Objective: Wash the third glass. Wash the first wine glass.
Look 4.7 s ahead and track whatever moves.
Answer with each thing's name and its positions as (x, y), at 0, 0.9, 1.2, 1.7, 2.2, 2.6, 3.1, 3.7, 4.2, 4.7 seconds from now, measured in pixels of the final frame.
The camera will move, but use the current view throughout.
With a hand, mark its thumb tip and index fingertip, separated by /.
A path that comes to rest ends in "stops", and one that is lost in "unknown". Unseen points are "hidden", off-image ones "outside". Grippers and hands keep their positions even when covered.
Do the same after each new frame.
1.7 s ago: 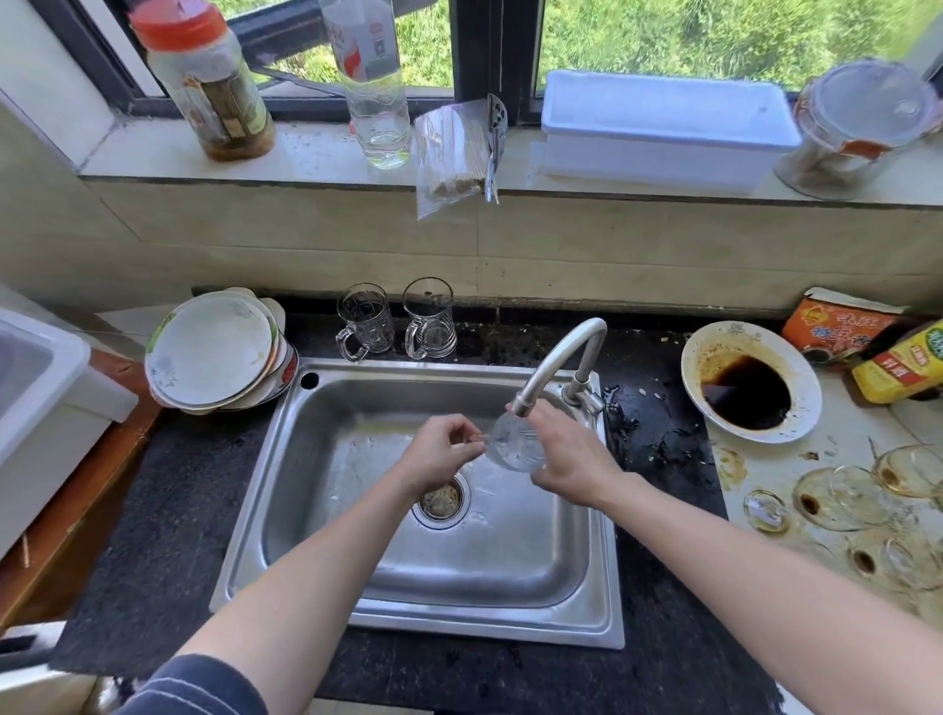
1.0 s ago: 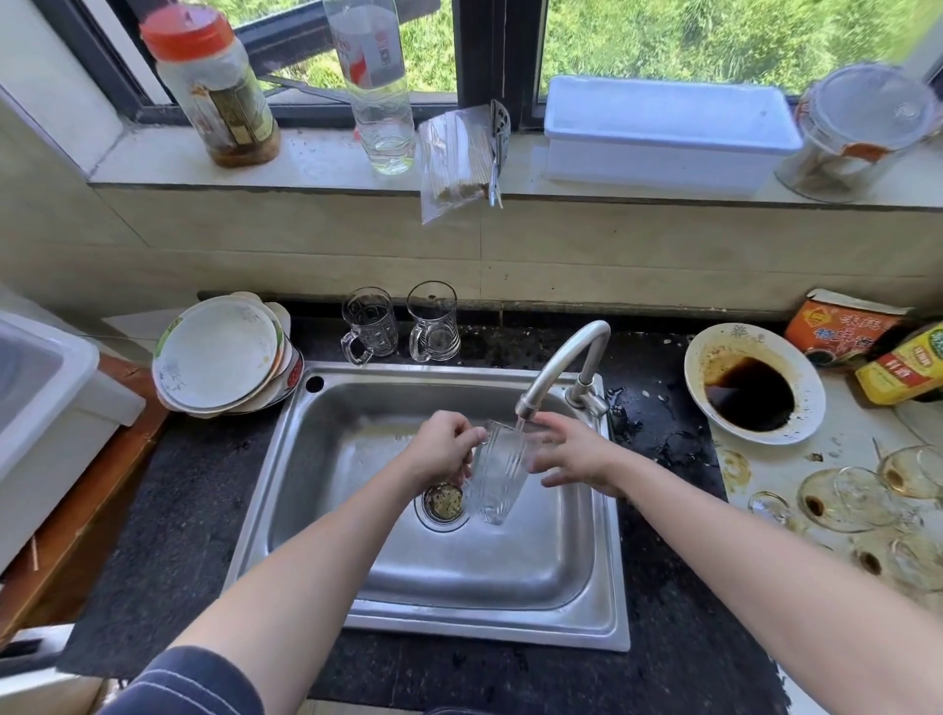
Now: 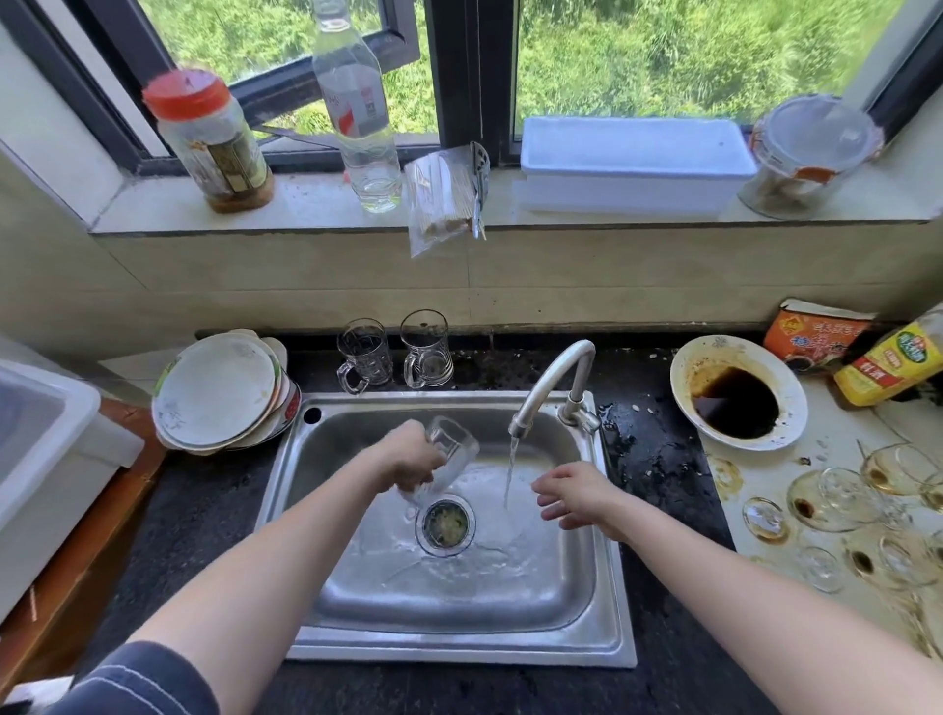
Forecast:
clear ribbed glass mug: (441, 457) (503, 350) stops
clear stemmed wine glass: (825, 501) (825, 501) (825, 501) (825, 501) (739, 461) (565, 464) (500, 469) (507, 478) (512, 472) (510, 469)
left hand: (435, 460)/(434, 468) (491, 370)/(485, 381) (481, 381)/(469, 383) (521, 525)/(528, 532) (564, 546)/(566, 551) (511, 501)/(515, 497) (465, 487)/(466, 482) (474, 491)/(470, 488) (491, 495)/(495, 484) (474, 479)/(477, 481)
right hand: (532, 486)/(536, 493) (552, 516)/(549, 517) (585, 518)/(584, 516) (790, 519)/(802, 458) (755, 495)/(749, 436) (564, 494)/(572, 441) (500, 494)/(494, 444) (504, 472)/(511, 451) (499, 459)/(507, 445) (503, 468)/(508, 444)

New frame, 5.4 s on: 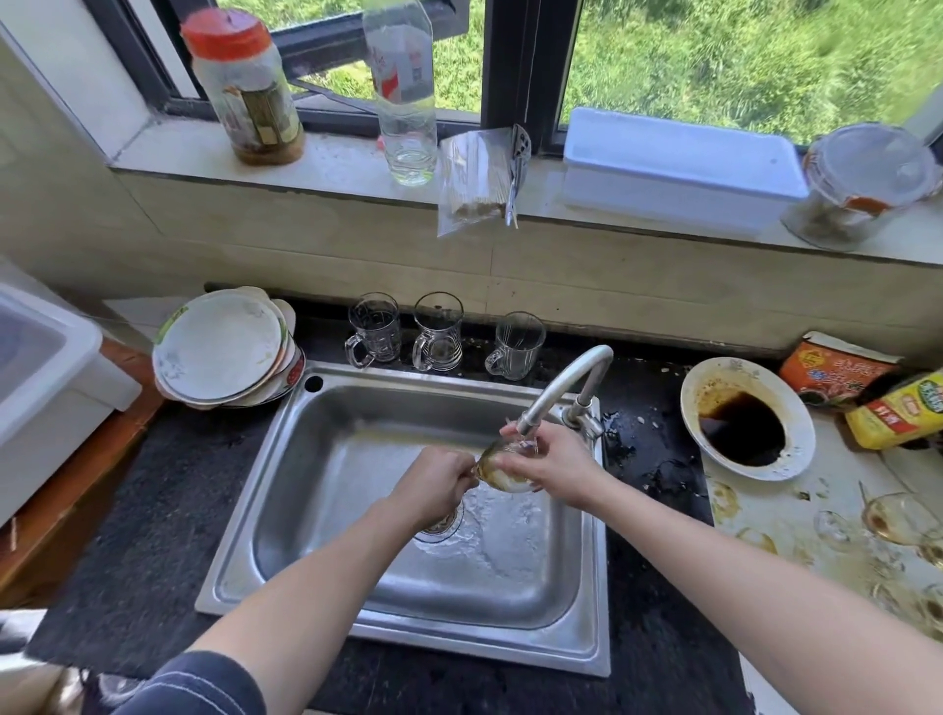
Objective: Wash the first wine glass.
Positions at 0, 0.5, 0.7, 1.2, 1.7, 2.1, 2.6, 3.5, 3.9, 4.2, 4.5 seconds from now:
clear stemmed wine glass: (504, 466) (509, 463) (508, 465) (517, 467) (531, 467) (541, 465) (563, 474) (546, 503) (531, 508) (539, 503) (534, 512)
left hand: (472, 474)/(459, 481) (455, 474)/(463, 479) (477, 464)/(475, 467) (493, 473)/(478, 471) (506, 461)/(510, 439) (488, 442)/(483, 424) (517, 452)/(523, 457) (517, 455)/(532, 439) (506, 427)/(510, 444) (515, 434)/(523, 441) (513, 421)/(504, 447)
right hand: (494, 456)/(501, 439) (501, 439)/(506, 446) (502, 457)/(506, 441) (519, 496)/(509, 444) (530, 452)/(536, 454) (531, 474)/(550, 441) (558, 495)/(567, 438) (524, 538)/(550, 480) (523, 548)/(534, 483) (530, 548)/(540, 481) (533, 560)/(534, 492)

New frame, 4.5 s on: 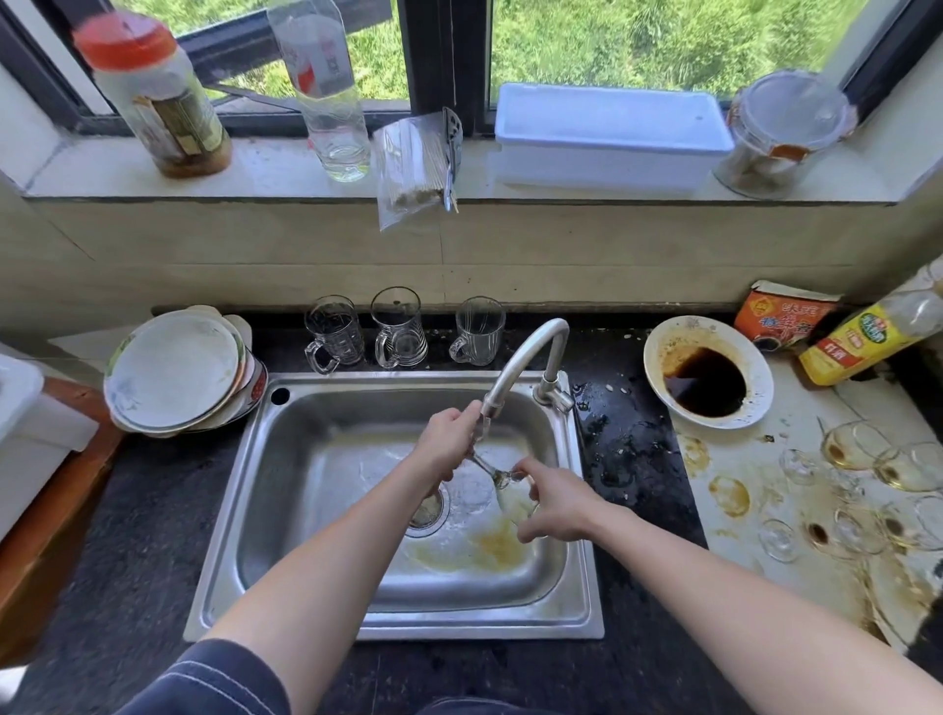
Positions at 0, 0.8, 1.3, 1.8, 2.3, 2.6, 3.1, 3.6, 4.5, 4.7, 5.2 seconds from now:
clear stemmed wine glass: (511, 491) (462, 450) (469, 454) (461, 434) (469, 436) (473, 433) (472, 440) (485, 444) (470, 436) (482, 424) (473, 447)
left hand: (480, 405)/(475, 432) (425, 488)/(427, 493) (428, 480)/(430, 476) (421, 476)/(425, 479) (425, 461)/(429, 458) (432, 460)/(437, 459) (433, 467)/(437, 468) (442, 461)/(443, 464) (428, 478)/(435, 486) (448, 465)/(454, 479) (445, 491)/(451, 491)
right hand: (516, 538)/(511, 472) (455, 467)/(461, 417) (457, 453)/(476, 427) (474, 448)/(484, 416) (475, 460)/(468, 459) (472, 442)/(483, 450) (476, 453)/(489, 461) (495, 412)/(500, 435) (489, 450)/(485, 436) (504, 441)/(500, 415) (488, 467)/(490, 453)

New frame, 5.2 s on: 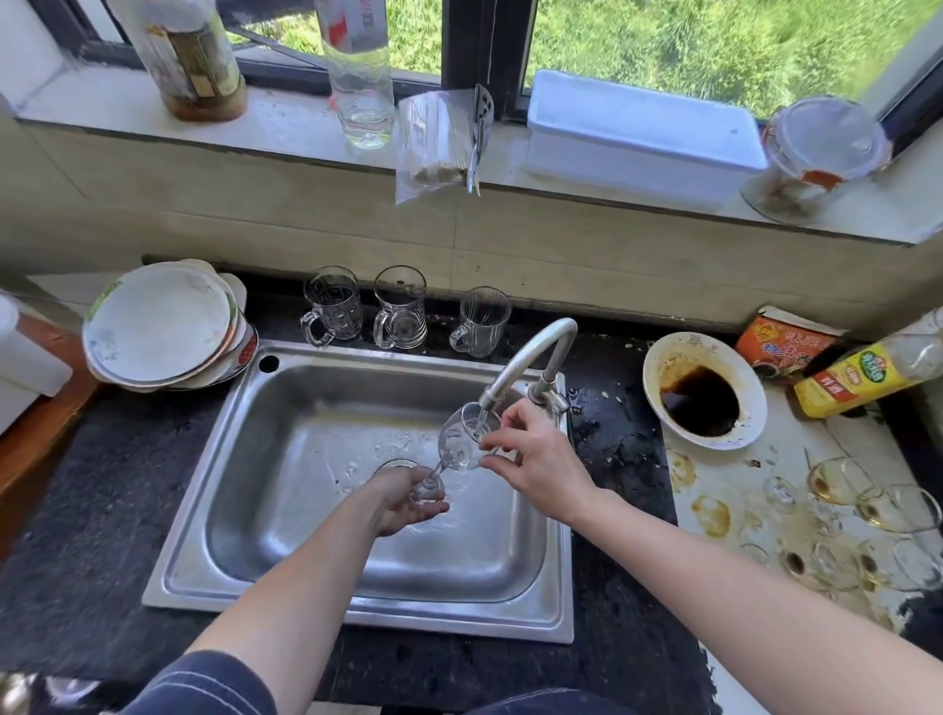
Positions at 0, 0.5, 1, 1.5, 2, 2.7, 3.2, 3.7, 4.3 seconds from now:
clear stemmed wine glass: (464, 439) (467, 439) (469, 441) (474, 471) (468, 465) (466, 459) (453, 452) (453, 440) (469, 440)
left hand: (430, 480)/(437, 481) (431, 480)/(441, 484) (433, 478)/(443, 483) (425, 484)/(431, 501) (418, 485)/(424, 497) (404, 482)/(409, 489) (389, 444)/(380, 450) (374, 440)/(378, 452) (441, 480)/(445, 501)
right hand: (479, 461)/(483, 447) (480, 460)/(483, 447) (482, 461)/(488, 455) (468, 508)/(451, 480) (468, 499)/(458, 467) (474, 486)/(458, 445) (469, 479)/(470, 465) (474, 465)/(488, 440) (474, 444)/(487, 422)

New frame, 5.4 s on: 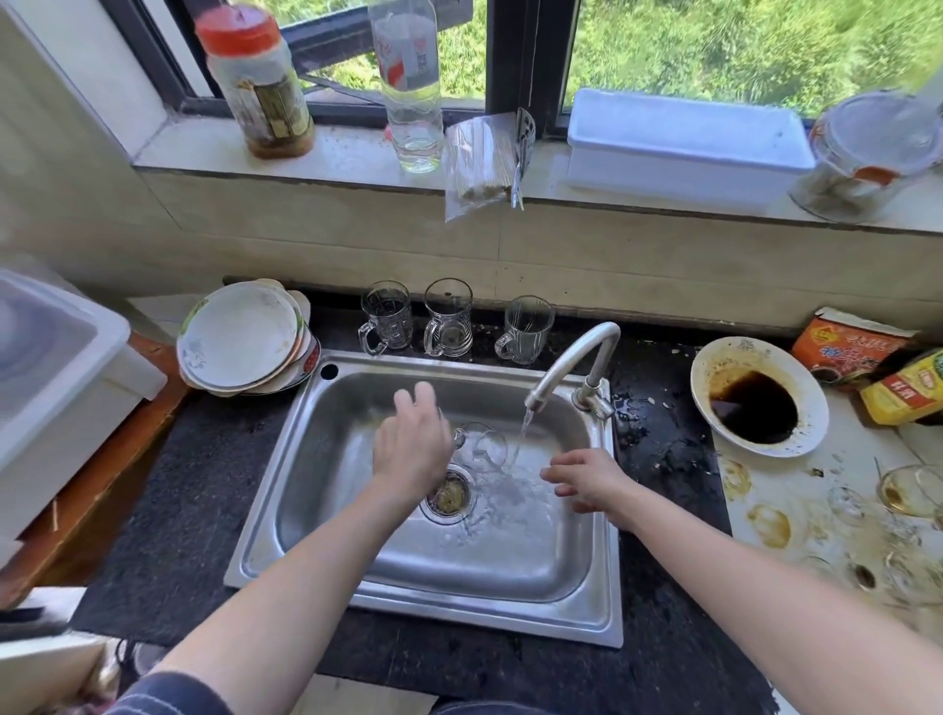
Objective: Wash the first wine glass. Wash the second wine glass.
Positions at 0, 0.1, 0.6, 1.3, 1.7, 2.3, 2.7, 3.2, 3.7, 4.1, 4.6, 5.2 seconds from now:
clear stemmed wine glass: (474, 445) (474, 445) (435, 451) (216, 418) (156, 386) stops
clear stemmed wine glass: (886, 576) (886, 576) (886, 576) (886, 576) (886, 576) (886, 576) (886, 576) (886, 576) (774, 491) (555, 456) (513, 450) (516, 435)
left hand: (432, 406)/(424, 407) (437, 417)/(433, 414) (352, 473)/(355, 478) (151, 525)/(166, 535) (135, 526)/(146, 532) (242, 483)/(247, 491) (501, 539)/(502, 552) (696, 590)/(695, 603) (613, 541)/(614, 545) (509, 491)/(504, 472) (464, 463)/(472, 466) (471, 430)/(469, 438)
right hand: (538, 473)/(547, 465) (541, 480)/(547, 474) (455, 507)/(475, 464) (180, 438)/(216, 394) (120, 401)/(155, 360) (270, 433)/(283, 422) (599, 545)/(602, 550) (865, 584)/(910, 535) (750, 507)/(774, 472) (546, 458)/(570, 432) (510, 417)/(511, 432) (516, 399)/(518, 409)

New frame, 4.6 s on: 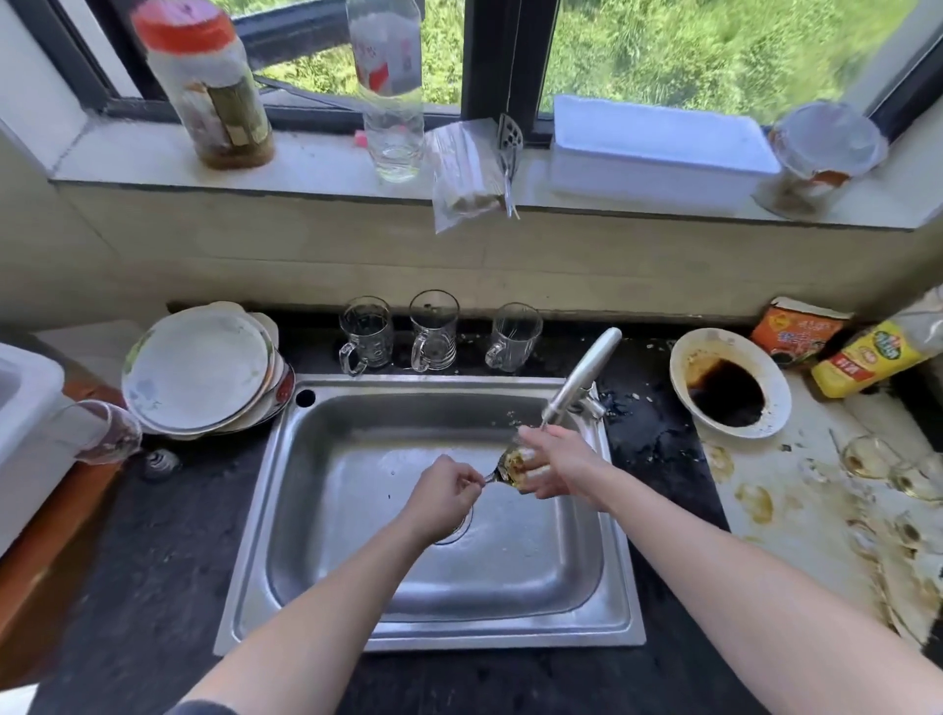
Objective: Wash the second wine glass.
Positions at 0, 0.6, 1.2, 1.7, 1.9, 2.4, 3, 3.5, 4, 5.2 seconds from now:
clear stemmed wine glass: (520, 461) (523, 447) (536, 454) (557, 465) (551, 457) (544, 449) (566, 455) (568, 473) (563, 477) (516, 437)
left hand: (475, 482)/(481, 484) (478, 447)/(475, 455) (485, 450)/(487, 458) (504, 408)/(504, 425) (498, 393)/(497, 415) (516, 431)/(502, 412) (533, 407)/(525, 401) (542, 438)/(547, 416) (520, 435)/(531, 428) (488, 486)/(499, 481)
right hand: (519, 430)/(518, 445) (526, 412)/(526, 421) (534, 479)/(529, 450) (529, 458)/(536, 463) (518, 437)/(539, 452) (539, 466)/(539, 443) (560, 487)/(554, 454) (565, 510)/(557, 478) (564, 513)/(563, 486) (520, 466)/(515, 414)

